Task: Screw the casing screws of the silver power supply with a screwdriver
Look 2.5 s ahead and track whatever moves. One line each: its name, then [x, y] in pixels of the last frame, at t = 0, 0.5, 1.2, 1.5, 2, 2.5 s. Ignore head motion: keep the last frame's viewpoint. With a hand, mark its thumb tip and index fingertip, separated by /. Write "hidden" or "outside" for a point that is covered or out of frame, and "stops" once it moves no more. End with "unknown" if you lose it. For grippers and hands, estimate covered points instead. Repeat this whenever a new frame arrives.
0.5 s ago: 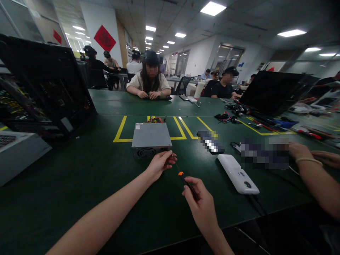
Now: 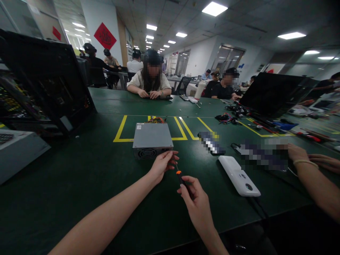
orange and black screwdriver: [182, 180] [183, 179] [184, 177] [184, 176] [191, 176] [196, 171]
right hand: [182, 185]/[182, 179] [183, 183]/[183, 177] [185, 182]/[184, 173] [184, 184]/[182, 173] [194, 186]/[189, 179] [199, 176]/[199, 170]

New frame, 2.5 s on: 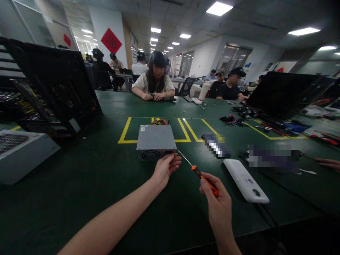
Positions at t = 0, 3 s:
orange and black screwdriver: [200, 175] [171, 130]
left hand: [174, 156]/[177, 154] [18, 182]/[26, 173]
right hand: [203, 180]/[202, 174] [164, 130]/[163, 132]

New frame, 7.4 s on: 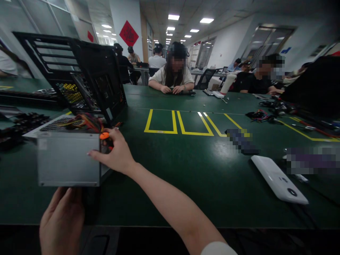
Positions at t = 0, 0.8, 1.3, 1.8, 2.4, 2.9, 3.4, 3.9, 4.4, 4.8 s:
silver power supply with colored wires: [72, 157] [140, 141] [138, 141] [147, 137] [182, 137] stops
orange and black screwdriver: [105, 138] [166, 131] [170, 136] [187, 138] [209, 141] [212, 179] [200, 177] [198, 177] [208, 193] [209, 193]
left hand: [76, 186]/[72, 177] [94, 197]/[93, 191] unknown
right hand: [90, 153]/[101, 137] [155, 131]/[161, 132] [162, 139]/[165, 140] unknown

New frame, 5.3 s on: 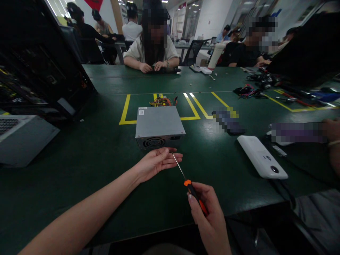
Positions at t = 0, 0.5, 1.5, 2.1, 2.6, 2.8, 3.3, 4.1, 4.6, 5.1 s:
orange and black screwdriver: [192, 191] [189, 191] [195, 174] [209, 179] [223, 188] [230, 190] [221, 178] [231, 191] [226, 186] [215, 192]
left hand: [171, 151]/[177, 151] [172, 152]/[176, 156] [174, 154]/[178, 153] [172, 154]/[176, 153] [161, 156]/[165, 152] [163, 159]/[168, 153] [165, 157]/[166, 155] [173, 167]/[177, 165] [177, 174]/[180, 167] [173, 174]/[182, 170]
right hand: [191, 196]/[191, 186] [192, 193]/[188, 187] [200, 172]/[195, 167] [210, 187]/[210, 181] [224, 192]/[243, 187] [233, 193]/[249, 182] [208, 175]/[233, 156] [218, 181]/[256, 174] [211, 178]/[251, 171] [220, 199]/[224, 188]

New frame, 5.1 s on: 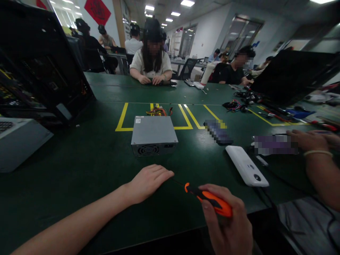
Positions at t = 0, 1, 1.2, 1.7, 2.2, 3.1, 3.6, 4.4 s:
orange and black screwdriver: [201, 196] [184, 184] [185, 184] [183, 184] [185, 186] [187, 188] [188, 194] [184, 183]
left hand: [166, 180]/[174, 176] [165, 168]/[172, 162] [165, 168]/[172, 162] [165, 169]/[172, 162] [165, 168]/[172, 162] [172, 150]/[176, 154] [173, 153]/[174, 156] [174, 153]/[177, 152]
right hand: [205, 202]/[209, 191] [189, 181]/[182, 177] stops

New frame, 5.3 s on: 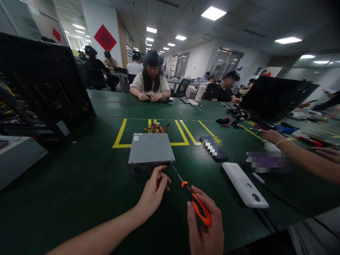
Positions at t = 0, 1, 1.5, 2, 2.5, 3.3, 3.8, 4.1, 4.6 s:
orange and black screwdriver: [192, 197] [196, 192] [195, 192] [196, 191] [197, 195] [195, 200] stops
left hand: [167, 176]/[168, 168] [171, 184]/[169, 164] [173, 188]/[177, 181] [173, 188]/[174, 187] [163, 179]/[168, 172] [165, 179]/[168, 169] [170, 184]/[171, 167] [173, 186]/[170, 166] [175, 190]/[176, 179]
right hand: [191, 204]/[198, 196] [196, 196]/[204, 188] [193, 194]/[203, 188] [195, 193]/[202, 188] [194, 197]/[199, 193] [192, 202]/[203, 203] stops

